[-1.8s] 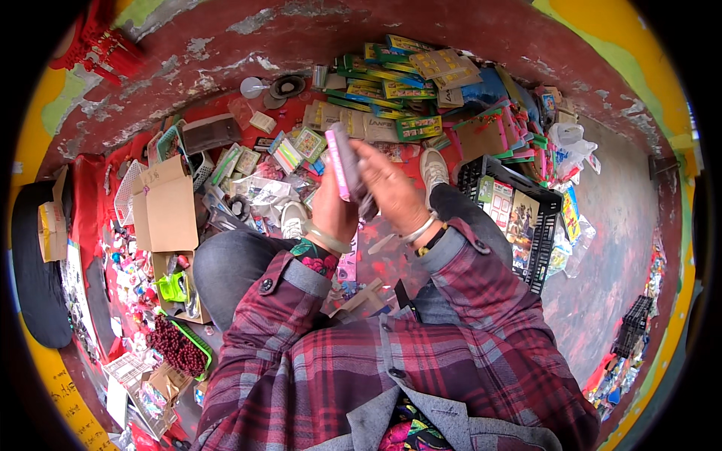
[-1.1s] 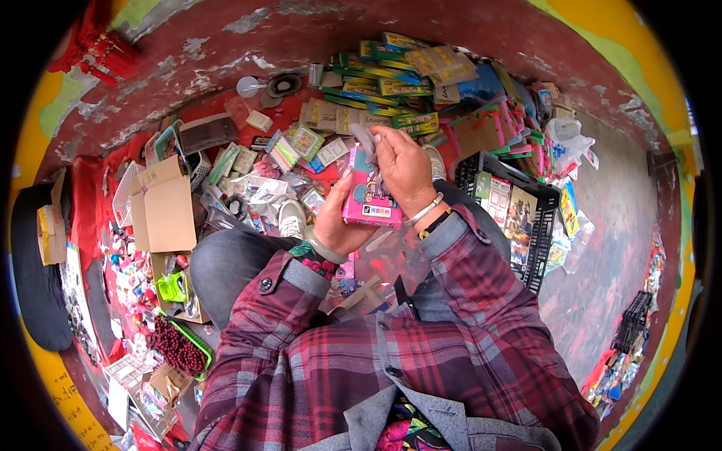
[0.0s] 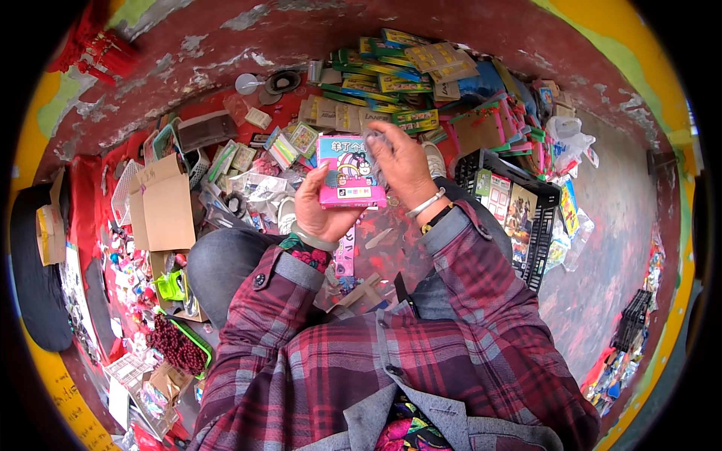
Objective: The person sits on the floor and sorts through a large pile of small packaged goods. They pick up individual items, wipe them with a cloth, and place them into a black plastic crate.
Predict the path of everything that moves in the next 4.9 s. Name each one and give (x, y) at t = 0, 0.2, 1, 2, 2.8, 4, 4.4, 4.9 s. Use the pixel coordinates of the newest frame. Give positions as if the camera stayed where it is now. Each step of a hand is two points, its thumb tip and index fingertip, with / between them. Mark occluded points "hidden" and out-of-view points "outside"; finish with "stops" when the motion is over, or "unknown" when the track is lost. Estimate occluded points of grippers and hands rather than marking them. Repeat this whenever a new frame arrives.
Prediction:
pink and blue card box: (350, 171) (342, 158) (359, 162) (471, 214) (473, 212) hidden hidden hidden
grey wiping cloth: (376, 152) (391, 158) (378, 197) (379, 191) (378, 196) (428, 146) (430, 161) (414, 165)
green card box: (303, 139) (303, 139) (303, 139) (303, 139) (303, 139) (303, 139) (303, 139) (313, 159)
left hand: (324, 161)/(348, 146) (315, 158)/(336, 143) (330, 162)/(351, 153) (355, 176)/(375, 176) (363, 186)/(375, 182) (284, 156)/(289, 158) (306, 141)/(292, 129) (295, 152)/(293, 154)
right hand: (370, 141)/(373, 127) (400, 126)/(390, 126) (392, 171)/(377, 173) (475, 227)/(474, 224) (476, 226)/(483, 227) (458, 116)/(440, 114) (460, 129)/(433, 131) (440, 132)/(411, 138)

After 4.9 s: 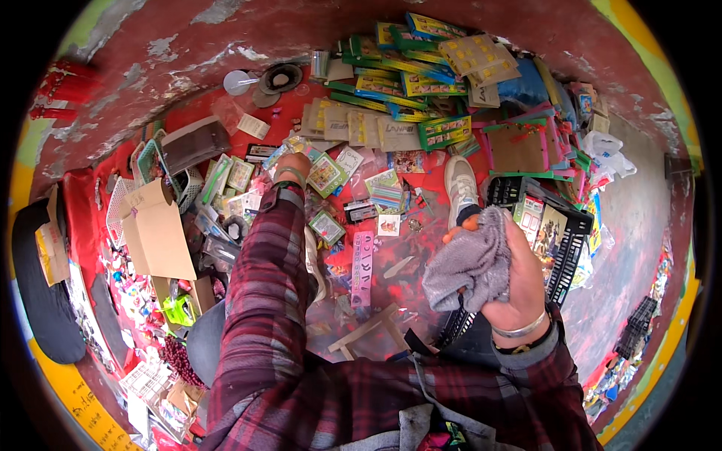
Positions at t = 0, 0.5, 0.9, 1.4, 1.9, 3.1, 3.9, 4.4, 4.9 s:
grey wiping cloth: (468, 264) (468, 272) (460, 273) (460, 273) (490, 248) (444, 277) (451, 317) (437, 296) hidden
green card box: (324, 175) (333, 173) (341, 187) (338, 171) (365, 178) (242, 306) (347, 333) (338, 333) (358, 316)
pink and blue card box: hidden hidden (315, 165) (333, 165) (361, 165) (302, 251) (341, 296) (364, 320) (369, 317)
blue and white sticker packet: (347, 163) (347, 163) (347, 163) (347, 163) hidden (388, 151) (372, 208) (355, 176) (367, 157)
left hand: (302, 163)/(300, 164) (326, 173)/(312, 157) (338, 189)/(333, 180) (329, 171)/(321, 160) (353, 190)/(354, 186) (237, 269)/(232, 239) (304, 263)/(335, 258) (289, 265)/(314, 247) (293, 253)/(361, 242)
right hand: (507, 215)/(469, 222) (505, 222)/(469, 231) (496, 223)/(459, 237) (492, 227)/(454, 235) (509, 215)/(493, 203) (445, 252)/(440, 247) (437, 295)/(434, 299) (420, 271)/(407, 258) (427, 323)/(403, 318)

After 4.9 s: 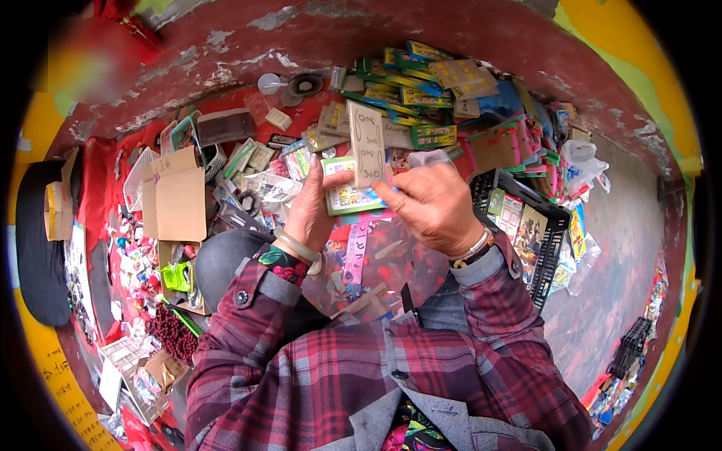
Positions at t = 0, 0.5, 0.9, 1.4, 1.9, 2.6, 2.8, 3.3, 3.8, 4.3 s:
grey wiping cloth: hidden hidden hidden (366, 188) (407, 156) (386, 179) (388, 178) (405, 154) (354, 198) (376, 179)
green card box: (352, 186) (372, 169) (375, 167) (407, 176) (411, 223) (406, 245) (409, 249) (403, 214) (374, 168) (371, 176)
pink and blue card box: (359, 214) (382, 206) (402, 199) (428, 189) hidden hidden hidden (409, 245) (394, 174) hidden
blue and white sticker packet: (368, 147) (342, 172) (347, 168) (364, 160) (390, 210) (391, 224) (388, 232) (377, 208) (336, 170) (354, 178)
left hand: (312, 158)/(358, 171) (333, 171)/(351, 161) (345, 179)/(356, 167) (362, 206)/(375, 184) (378, 234)/(395, 213) (380, 240)/(399, 227) (385, 240)/(399, 229) (365, 193)/(381, 196) (323, 168)/(343, 164) (353, 191)/(351, 178)
right hand: (402, 205)/(383, 188) (393, 211)/(376, 197) (386, 212)/(375, 199) (357, 226)/(349, 184) (414, 142)/(412, 136) (375, 192)/(379, 163) (376, 185)/(381, 162) (397, 159)/(412, 127) (352, 224)/(336, 206) (376, 176)/(379, 154)

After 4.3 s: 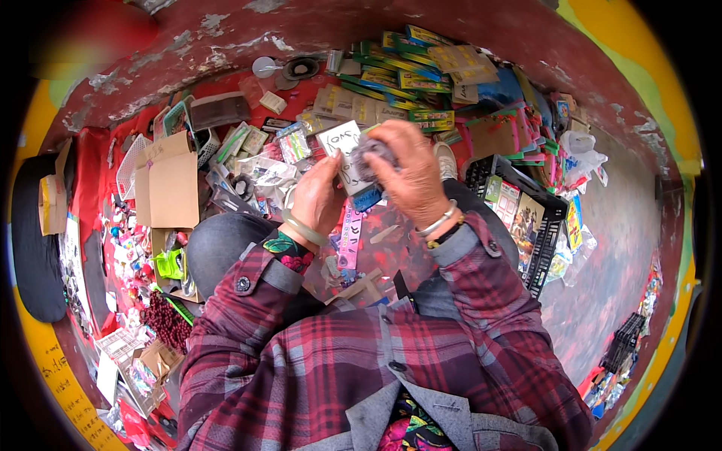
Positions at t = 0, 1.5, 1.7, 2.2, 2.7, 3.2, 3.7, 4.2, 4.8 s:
grey wiping cloth: (372, 160) (406, 204) (405, 216) (502, 216) (502, 267) (493, 226) (528, 233) (377, 172) (397, 148)
green card box: (367, 158) (352, 122) (376, 126) (351, 149) (386, 183) (400, 195) (410, 183) (408, 142) (388, 181)
pink and blue card box: hidden (372, 116) (395, 121) (372, 163) (394, 210) (406, 227) (413, 221) (407, 221) (399, 222)
blue and white sticker packet: (349, 161) (322, 142) (348, 151) (516, 143) (508, 243) (497, 203) (508, 200) stops
left hand: (348, 173)/(346, 159) (300, 138)/(323, 126) (326, 148)/(346, 143) (333, 151)/(337, 132) (375, 176)/(381, 159) (397, 181)/(398, 166) (397, 178)/(401, 164) (359, 162)/(384, 155) (373, 176)/(390, 156)
right hand: (373, 157)/(376, 134) (384, 154)/(378, 137) (374, 160)/(370, 147) (531, 170)/(524, 165) (514, 248)/(513, 249) (504, 208)/(503, 209) (530, 211)/(528, 210) (391, 191)/(389, 161) (411, 144)/(414, 129)

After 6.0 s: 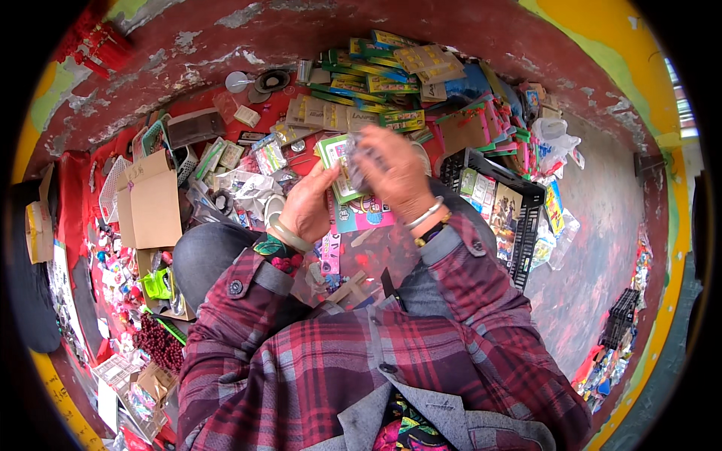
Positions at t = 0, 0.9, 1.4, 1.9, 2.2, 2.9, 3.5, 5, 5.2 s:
grey wiping cloth: (359, 163) (400, 196) (370, 190) (331, 184) (334, 191) (412, 133) (408, 142) (517, 214) (499, 272)
green card box: (342, 167) (345, 159) (334, 162) (348, 165) (354, 159) (351, 169) (347, 170) (541, 165) (510, 231)
pink and blue card box: (363, 211) (350, 203) (334, 198) (341, 201) (345, 203) (355, 207) (350, 208) (335, 184) (338, 192)
left hand: (334, 163)/(352, 151) (315, 149)/(337, 147) (298, 144)/(325, 136) (308, 150)/(331, 140) (317, 152)/(341, 146) (322, 153)/(338, 139) (319, 154)/(334, 139) (319, 167)/(325, 154) (326, 174)/(333, 162)
right hand: (358, 161)/(363, 139) (372, 162)/(368, 156) (358, 191)/(349, 178) (341, 188)/(340, 155) (332, 187)/(333, 153) (414, 123)/(419, 108) (414, 123)/(419, 109) (544, 190)/(538, 185) (515, 249)/(512, 245)

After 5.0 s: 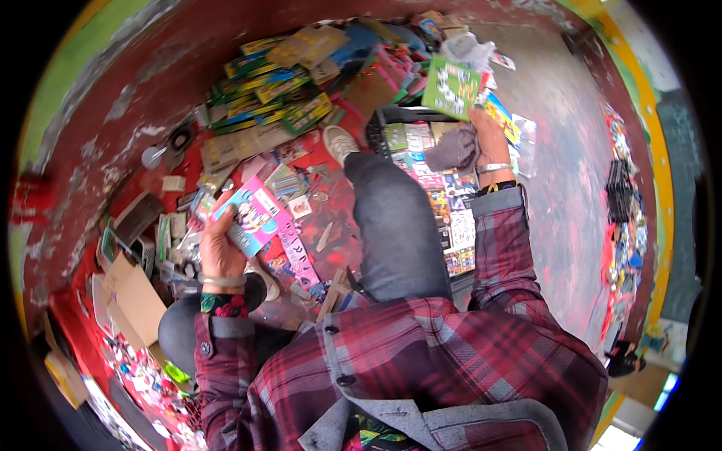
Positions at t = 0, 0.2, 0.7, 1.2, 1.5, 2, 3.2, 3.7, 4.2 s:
grey wiping cloth: (452, 149) (470, 209) (410, 238) (429, 229) (463, 148) (229, 218) (271, 164) (299, 228) (276, 176)
green card box: (452, 88) (462, 164) (397, 206) (399, 201) hidden hidden hidden hidden hidden
pink and blue card box: (250, 215) (262, 219) (271, 240) (279, 229) (276, 199) hidden (267, 204) (272, 213) (249, 216)
left hand: (227, 209)/(231, 192) (241, 209)/(246, 194) (256, 230)/(261, 220) (269, 228)/(270, 212) (255, 205)/(263, 189) (214, 210)/(230, 187) (220, 203)/(242, 179) (241, 203)/(247, 200) (221, 211)/(225, 216)
right hand: (468, 112)/(460, 110) (475, 180)/(471, 178) (414, 217)/(411, 214) (429, 204)/(427, 205) (480, 119)/(466, 119) (232, 219)/(222, 190) (255, 167)/(260, 159) (254, 190)/(255, 209) (279, 172)/(267, 169)

